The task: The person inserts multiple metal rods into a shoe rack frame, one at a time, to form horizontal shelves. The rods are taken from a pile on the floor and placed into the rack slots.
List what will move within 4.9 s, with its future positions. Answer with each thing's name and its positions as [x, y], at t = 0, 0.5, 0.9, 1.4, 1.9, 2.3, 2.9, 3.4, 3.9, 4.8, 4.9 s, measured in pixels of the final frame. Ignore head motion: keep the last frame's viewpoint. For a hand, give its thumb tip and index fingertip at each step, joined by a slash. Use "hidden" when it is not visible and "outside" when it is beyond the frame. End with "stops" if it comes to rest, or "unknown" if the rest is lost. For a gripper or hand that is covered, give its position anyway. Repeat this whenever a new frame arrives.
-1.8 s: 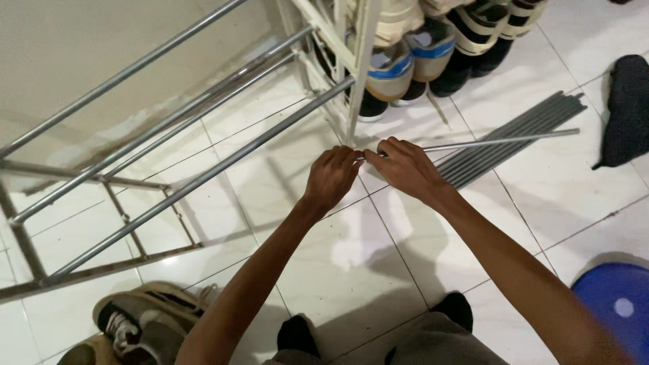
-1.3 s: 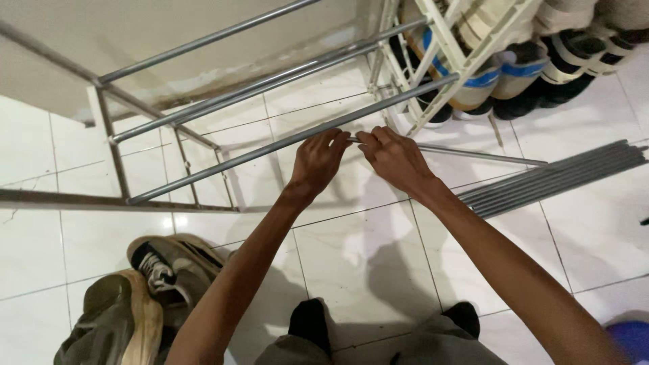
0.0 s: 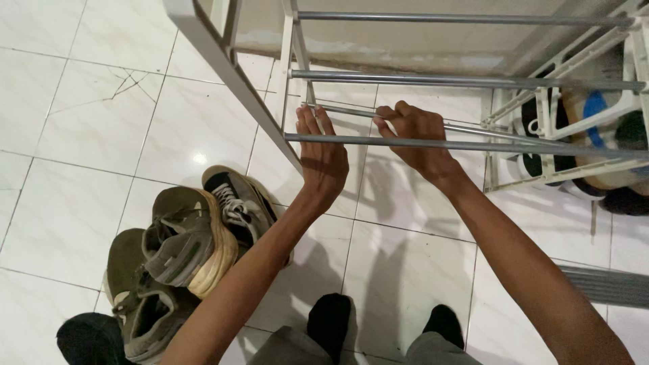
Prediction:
gray metal rod: [434, 125] [449, 127] [447, 126] [448, 125] [445, 120] [438, 123] [435, 123] [435, 121] [438, 113] [427, 117] [425, 119]
left hand: [332, 141]/[317, 108] [334, 147]/[319, 116] [342, 142]/[325, 107] [337, 142]/[322, 109] [343, 141]/[318, 103] [344, 142]/[319, 102] [340, 144]/[322, 100] [343, 143]/[322, 100] [343, 144]/[325, 101] [380, 127]/[380, 98] [397, 128]/[402, 101]
right hand: [377, 119]/[382, 113] [385, 125]/[388, 121] [391, 122]/[393, 118] [388, 119]/[390, 117] [381, 117]/[385, 113] [376, 120]/[381, 120] [371, 122]/[378, 118] [366, 119]/[372, 114] [367, 111]/[368, 114] [407, 100]/[415, 107] [427, 100]/[435, 106]

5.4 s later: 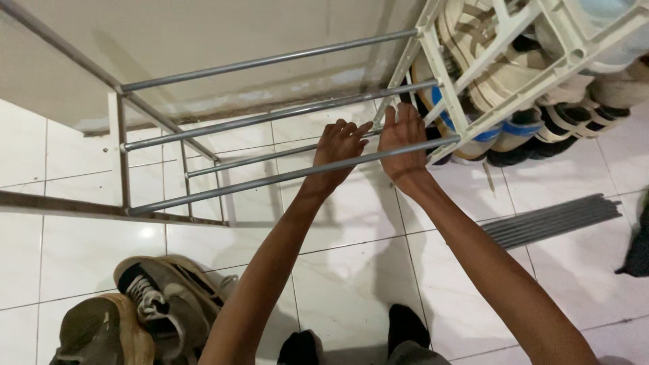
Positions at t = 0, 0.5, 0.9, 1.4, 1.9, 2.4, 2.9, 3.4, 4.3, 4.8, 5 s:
gray metal rod: [306, 149] [302, 150] [298, 147] [297, 146] [296, 146] [301, 146] [298, 152] [301, 154] [300, 163] stops
left hand: [362, 144]/[370, 125] [351, 143]/[366, 126] [350, 142]/[365, 125] [354, 141]/[365, 127] [379, 137]/[385, 117] [394, 124]/[401, 115] [386, 129]/[407, 123] [395, 127]/[405, 119] [391, 135]/[407, 116] [398, 130]/[411, 120] [409, 119]/[409, 121]
right hand: [390, 128]/[390, 111] [397, 138]/[403, 111] [400, 142]/[405, 110] [402, 142]/[406, 107] [394, 145]/[401, 125] [411, 148]/[420, 121] [409, 161]/[412, 130] [411, 155]/[419, 128] [412, 153]/[420, 121] [415, 148]/[421, 118] [411, 151]/[418, 121]

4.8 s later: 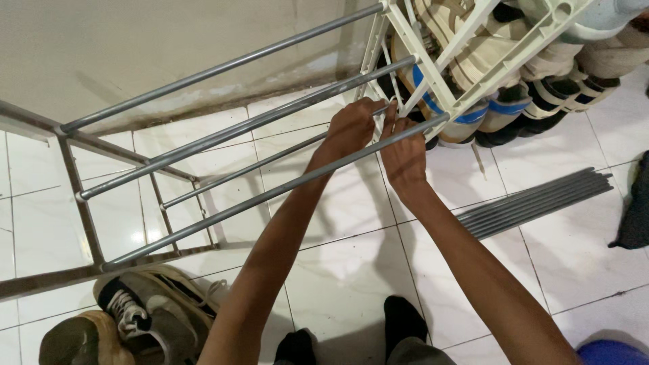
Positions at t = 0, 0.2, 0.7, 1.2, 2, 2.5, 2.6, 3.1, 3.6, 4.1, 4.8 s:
gray metal rod: [278, 156] [275, 157] [279, 156] [275, 152] [270, 148] [272, 145] [271, 146] [268, 142] [269, 142] [269, 146] [271, 148]
left hand: [374, 117]/[387, 105] [384, 105]/[385, 106] [384, 106]/[380, 99] [381, 107]/[380, 93] [375, 107]/[378, 89] [376, 111]/[380, 92] [377, 114]/[379, 94] [373, 108]/[377, 95] [374, 108]/[376, 95] [351, 107]/[337, 115] [349, 128]/[331, 137]
right hand: [394, 135]/[397, 102] [389, 138]/[394, 106] [399, 143]/[397, 105] [397, 142]/[397, 105] [394, 148]/[389, 116] [396, 148]/[388, 116] [395, 147]/[389, 112] [394, 151]/[387, 121] [396, 150]/[386, 113] [393, 144]/[393, 110] [393, 141]/[399, 108]

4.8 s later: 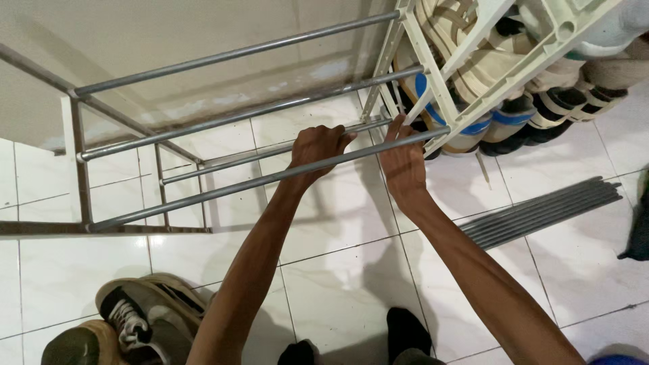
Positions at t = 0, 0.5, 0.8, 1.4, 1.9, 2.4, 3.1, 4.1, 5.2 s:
gray metal rod: [278, 151] [277, 156] [278, 154] [242, 121] stops
gray metal rod: hidden hidden hidden hidden hidden hidden [537, 216] [526, 236] [351, 204]
left hand: [355, 134]/[337, 143] [356, 135]/[340, 142] [357, 136]/[342, 143] [350, 137]/[339, 127] [379, 173]/[381, 162] [447, 224]/[459, 209] [458, 227]/[460, 222] [436, 229]/[439, 225] [247, 213]/[249, 204]
right hand: [398, 148]/[404, 116] [394, 155]/[402, 120] [396, 151]/[402, 117] [379, 158]/[386, 130] [397, 186]/[407, 190] [483, 231]/[486, 231] [509, 246]/[509, 236] [476, 230]/[477, 226] [286, 213]/[281, 200]

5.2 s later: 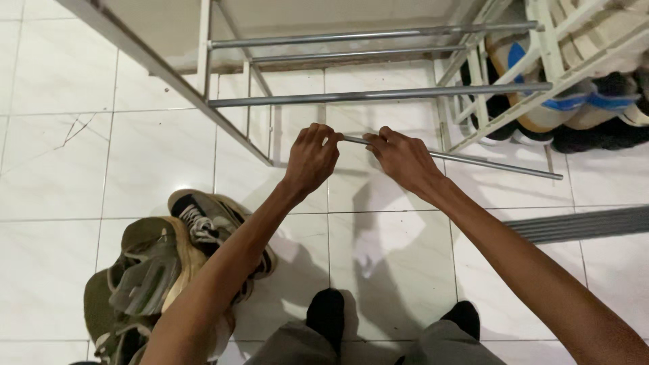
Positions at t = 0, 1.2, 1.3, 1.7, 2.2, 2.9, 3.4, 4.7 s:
gray metal rod: [438, 154] [383, 138] [383, 136] [385, 132] [377, 139] stops
left hand: [333, 144]/[339, 135] [255, 138]/[245, 132] [257, 139]/[246, 134] [258, 139]/[246, 136] [261, 137]/[246, 135] [260, 134]/[247, 134] [255, 133]/[245, 136] [251, 130]/[242, 137]
right hand: [372, 150]/[368, 139] [309, 137]/[315, 136] [308, 139]/[312, 133] [307, 136]/[310, 134] [309, 140]/[313, 139] [299, 138]/[296, 135] [297, 136]/[298, 133] [300, 140]/[320, 138]

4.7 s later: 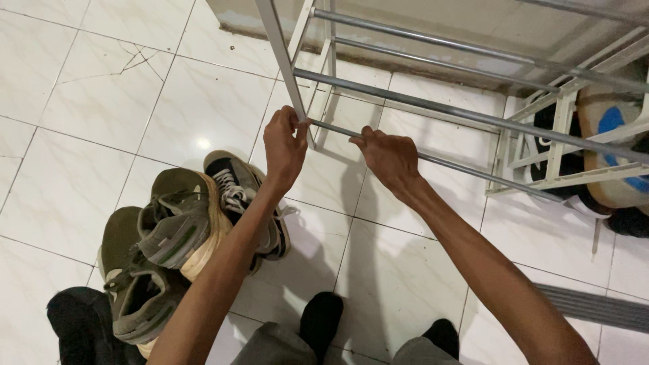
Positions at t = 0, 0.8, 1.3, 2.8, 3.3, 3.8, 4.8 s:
right hand: [353, 141]/[372, 145] [351, 144]/[374, 147] [353, 139]/[363, 153] [356, 136]/[373, 157] [353, 142]/[371, 146] [352, 139]/[359, 145] [329, 137]/[315, 112]

